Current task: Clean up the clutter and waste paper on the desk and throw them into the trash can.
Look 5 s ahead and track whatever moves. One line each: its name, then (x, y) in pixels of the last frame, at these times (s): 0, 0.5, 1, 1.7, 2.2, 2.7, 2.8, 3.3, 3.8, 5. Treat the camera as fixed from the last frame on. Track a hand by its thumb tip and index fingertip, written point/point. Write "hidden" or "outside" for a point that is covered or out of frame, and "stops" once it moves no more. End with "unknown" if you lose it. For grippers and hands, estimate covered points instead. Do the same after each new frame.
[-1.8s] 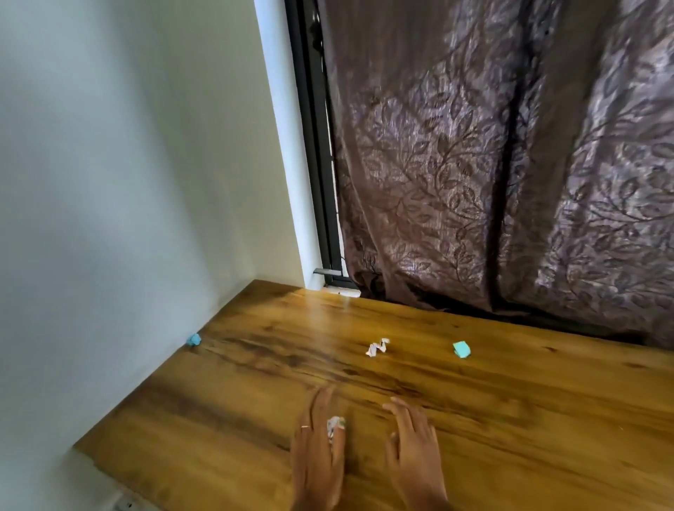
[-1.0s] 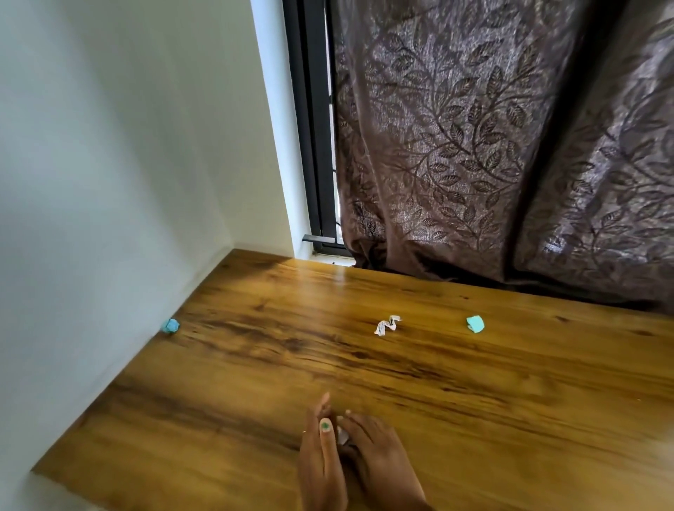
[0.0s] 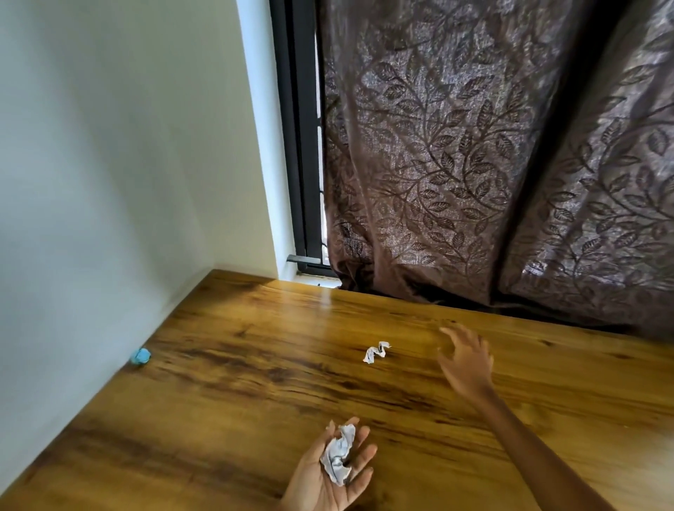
large crumpled white paper: (338, 454) (340, 453) (323, 468) (331, 488) (329, 491) (319, 493) (320, 504) outside hidden (70, 504)
crumpled teal paper: hidden hidden hidden (342, 449) (338, 449) (326, 451) (328, 451) (205, 456) hidden (169, 439)
twisted white paper scrap: (376, 352) (376, 352) (376, 352) (368, 361) (375, 432) (326, 494) (320, 484) (186, 491) hidden (114, 474)
crumpled blue paper ball: (140, 356) (140, 356) (140, 356) (140, 356) (140, 356) (140, 356) (140, 356) (140, 356) (140, 356) (224, 441)
left hand: (345, 427)/(367, 431) (332, 430)/(367, 428) (323, 432)/(358, 427) (336, 444)/(350, 435) (329, 446)/(346, 436) (316, 449)/(335, 443) (317, 449)/(335, 443) (182, 455)/(204, 443) unknown
right hand: (436, 347)/(441, 326) (443, 409)/(429, 384) (329, 468)/(322, 440) (373, 370)/(365, 343) (390, 457)/(369, 440) outside/(312, 506) outside outside (151, 410)/(145, 402) (220, 470)/(205, 458)

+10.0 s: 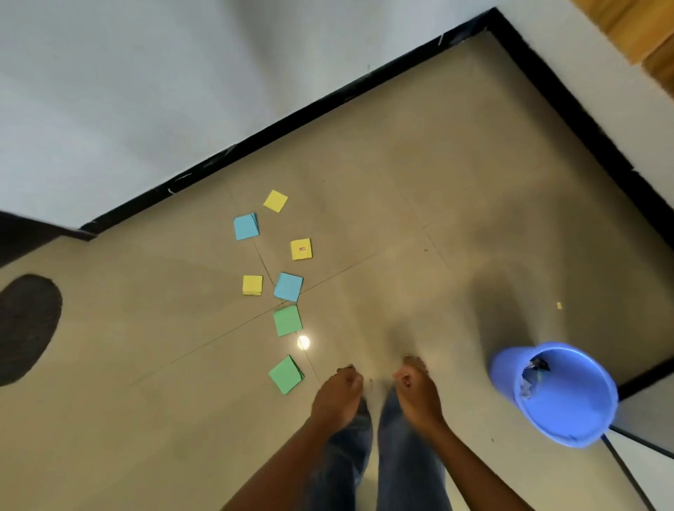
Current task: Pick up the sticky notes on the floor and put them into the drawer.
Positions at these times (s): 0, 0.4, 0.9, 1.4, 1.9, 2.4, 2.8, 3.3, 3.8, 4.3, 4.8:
blue sticky note pad: (288, 287) (288, 287) (288, 287) (288, 287) (286, 291) (274, 297) (262, 311) (253, 314) (253, 303) (248, 298) (220, 274)
green sticky note pad: (288, 320) (288, 320) (288, 320) (288, 320) (288, 320) (288, 320) (285, 321) (278, 310) (254, 316) (251, 310) (224, 285)
green sticky note pad: (285, 374) (285, 374) (285, 374) (285, 374) (285, 374) (285, 374) (285, 374) (285, 374) (285, 374) (284, 378) (251, 268)
left hand: (358, 374)/(358, 380) (319, 347)/(317, 340) (308, 262)/(310, 258) (263, 292)/(264, 288) (273, 296)/(272, 290) (268, 291)/(268, 294) (255, 304)/(255, 305) (247, 307)/(248, 307) (249, 308)/(249, 308) (246, 302)/(246, 302) (219, 280)/(220, 279)
right hand: (397, 381)/(389, 379) (347, 342)/(348, 344) (319, 279)/(318, 277) (295, 291)/(298, 283) (294, 295)/(295, 276) (273, 298)/(277, 295) (292, 330)/(292, 310) (280, 312)/(283, 307) (272, 322)/(278, 311) (291, 384)/(289, 374) (247, 272)/(251, 266)

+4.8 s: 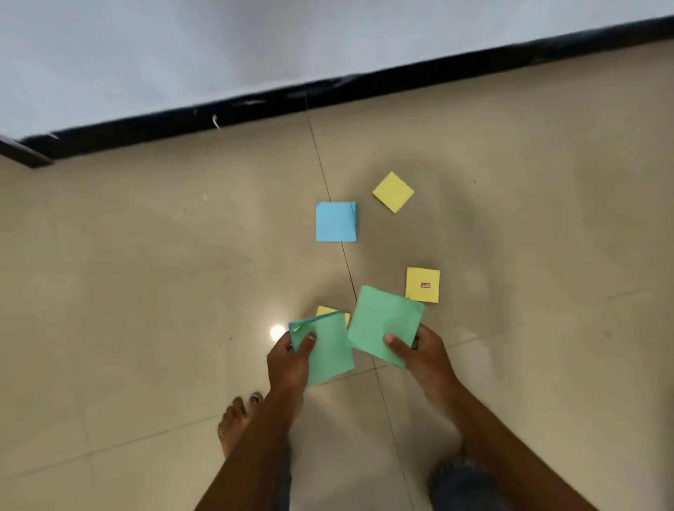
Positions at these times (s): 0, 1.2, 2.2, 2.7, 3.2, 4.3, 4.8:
green sticky note pad: (322, 348) (317, 273) hidden hidden hidden hidden hidden
green sticky note pad: (384, 326) (315, 249) (315, 276) (307, 288) (304, 271) (268, 265) (520, 142)
blue sticky note pad with bent corner: (336, 221) (356, 201) (329, 267) (325, 284) (317, 273) (284, 254) (588, 110)
plain yellow sticky note pad: (393, 192) (393, 192) (413, 238) (432, 283) (341, 274) (310, 263) (588, 164)
yellow sticky note pad with sticker: (422, 284) (422, 284) (422, 284) (422, 284) (334, 263) (291, 255) hidden
yellow sticky note pad with smudged strip: (332, 313) (332, 313) (332, 313) (332, 313) (332, 313) (328, 321) outside
left hand: (313, 333)/(312, 330) (310, 243)/(305, 243) (327, 259)/(315, 259) (323, 276)/(314, 272) (314, 259)/(317, 261) (296, 260)/(285, 253) unknown
right hand: (384, 337)/(388, 324) (363, 206)/(368, 204) (407, 245)/(413, 244) (413, 283)/(447, 282) (334, 275)/(349, 255) (343, 319)/(343, 312) outside/(650, 115)

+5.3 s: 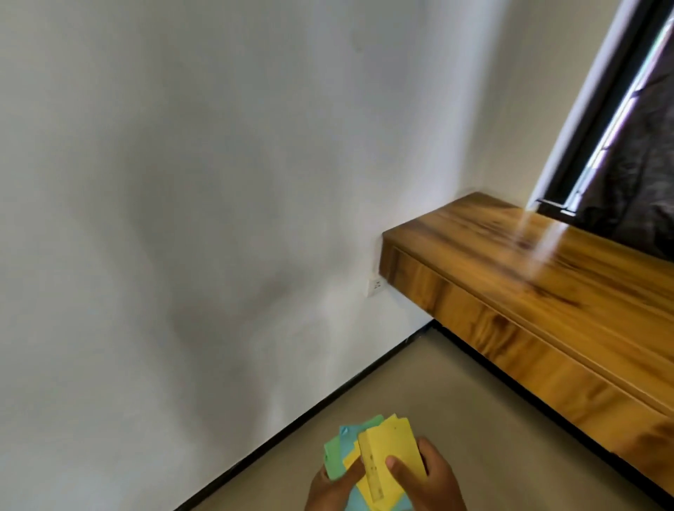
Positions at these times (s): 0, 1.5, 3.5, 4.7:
green sticky note pad: (335, 456) (516, 298) stops
blue sticky note pad with bent corner: (351, 440) (538, 288) stops
yellow sticky note pad with smudged strip: (392, 459) (553, 303) stops
wooden desk drawer: (505, 348) (505, 348) (505, 348) (415, 399)
left hand: (390, 475)/(372, 461) (532, 278)/(518, 271) (488, 350)/(470, 326) (475, 410)/(457, 410)
right hand: (379, 460)/(392, 459) (575, 319)/(583, 308) (513, 423)/(495, 411) (510, 456)/(504, 443)

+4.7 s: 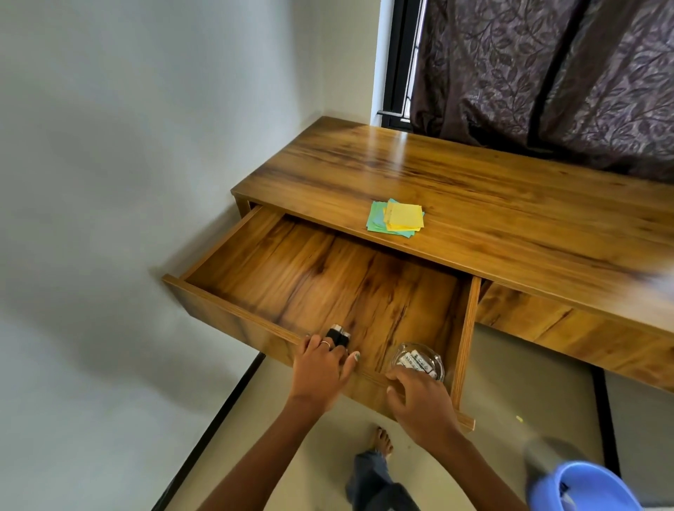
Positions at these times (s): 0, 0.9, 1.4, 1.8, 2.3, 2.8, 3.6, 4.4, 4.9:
green sticky note pad: (375, 219) (375, 219) (373, 218) (380, 222) (367, 215) (356, 190) (367, 192) (311, 215) hidden
blue sticky note pad with bent corner: (389, 204) (389, 204) (381, 215) (394, 209) (382, 220) (370, 203) (365, 204) (312, 232) (261, 284)
yellow sticky note pad with smudged strip: (404, 216) (404, 216) (397, 217) (400, 223) (417, 233) (427, 238) stops
wooden desk drawer: (305, 358) (319, 265) stops
left hand: (354, 351)/(343, 353) (372, 251)/(373, 250) (375, 219)/(369, 211) (383, 215)/(380, 220) (363, 207)/(361, 208) (349, 196)/(353, 191) (353, 177)/(356, 187) (302, 227)/(296, 221) (253, 277)/(248, 284)
right hand: (388, 381)/(383, 369) (410, 238)/(407, 230) (381, 229)/(403, 198) (381, 224)/(409, 204) (395, 231)/(428, 214) (380, 200)/(401, 189) (374, 197)/(385, 190) (328, 221)/(334, 213) (274, 270)/(276, 263)

